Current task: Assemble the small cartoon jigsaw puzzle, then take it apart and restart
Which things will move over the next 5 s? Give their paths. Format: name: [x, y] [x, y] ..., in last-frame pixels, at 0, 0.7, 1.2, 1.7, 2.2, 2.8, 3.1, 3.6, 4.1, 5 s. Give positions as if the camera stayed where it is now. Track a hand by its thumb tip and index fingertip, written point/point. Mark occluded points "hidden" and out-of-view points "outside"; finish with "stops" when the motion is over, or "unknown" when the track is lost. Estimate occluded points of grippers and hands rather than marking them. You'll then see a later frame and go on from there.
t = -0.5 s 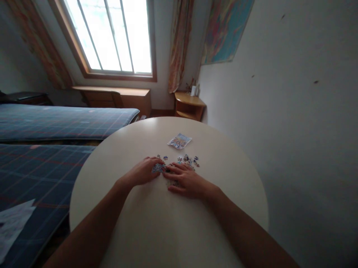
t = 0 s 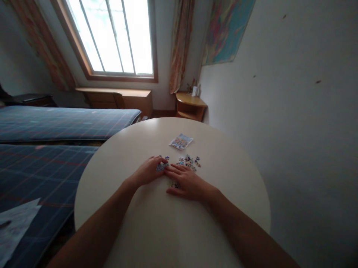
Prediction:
joined blue jigsaw section: [162, 166] [162, 166] [164, 167] [165, 165] [162, 160] [161, 159] [165, 161] [165, 161] [167, 163] [160, 159]
left hand: [164, 170]/[167, 164] [165, 172]/[167, 163] [164, 168]/[167, 162] [168, 165]/[168, 161] [166, 160]/[163, 159] [165, 158]/[164, 158] [169, 162]/[169, 162] [169, 161]/[167, 163] [169, 161]/[166, 163] [166, 155]/[162, 155]
right hand: [169, 191]/[163, 172] [170, 176]/[168, 175] [170, 170]/[171, 165] [172, 167]/[171, 166] [175, 164]/[173, 162] [173, 164]/[170, 162] [172, 161]/[170, 162] [171, 163]/[170, 165] [172, 162]/[170, 164] [168, 174]/[168, 174]

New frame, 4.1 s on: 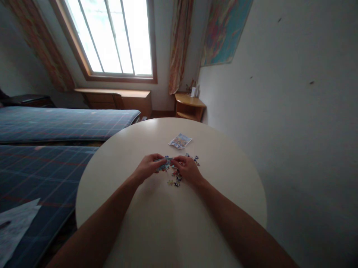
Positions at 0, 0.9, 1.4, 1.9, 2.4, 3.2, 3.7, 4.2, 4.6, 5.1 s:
joined blue jigsaw section: [166, 162] [160, 158] [163, 158] [161, 159] [164, 159] [168, 159] [170, 158] [170, 158] [169, 158] [164, 158]
left hand: [169, 160]/[166, 162] [165, 154]/[162, 155] [169, 158]/[166, 156] [170, 160]/[165, 159] [171, 161]/[166, 160] [172, 161]/[170, 162] [173, 160]/[170, 160] [173, 159]/[169, 160] [172, 160]/[168, 162] [169, 158]/[165, 162]
right hand: [171, 161]/[170, 163] [168, 173]/[168, 173] [171, 162]/[172, 163] [173, 160]/[171, 163] [170, 159]/[170, 157] [172, 158]/[170, 158] [173, 156]/[171, 158] [173, 157]/[172, 159] [173, 157]/[170, 160] [182, 158]/[180, 159]

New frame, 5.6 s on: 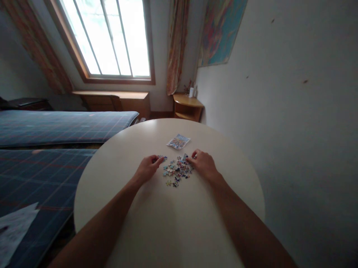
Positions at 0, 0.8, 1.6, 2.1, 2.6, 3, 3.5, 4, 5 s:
left hand: [165, 158]/[160, 166] [169, 160]/[163, 168] [167, 160]/[165, 165] [160, 161]/[159, 162] [163, 159]/[164, 156] [168, 159]/[168, 153] [163, 163]/[162, 157] [158, 163]/[161, 160] [165, 167]/[164, 158]
right hand: [187, 159]/[192, 158] [183, 159]/[186, 160] [170, 167]/[169, 165] [174, 161]/[172, 158] [175, 157]/[174, 155] [168, 162]/[168, 160] [174, 161]/[173, 160] [170, 175]/[170, 173] [182, 159]/[182, 153]

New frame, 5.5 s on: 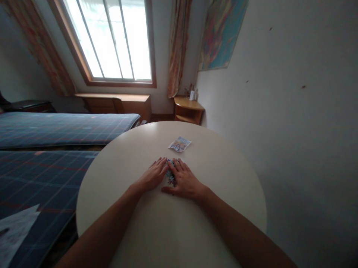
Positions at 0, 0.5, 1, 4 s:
loose jigsaw puzzle pieces: [172, 174] [175, 171] [168, 168] [162, 157]
left hand: [166, 168]/[169, 161] [176, 175]/[176, 160] [167, 166]/[167, 161] unknown
right hand: [162, 191]/[168, 162] [174, 186]/[174, 158] [168, 197]/[170, 163] unknown

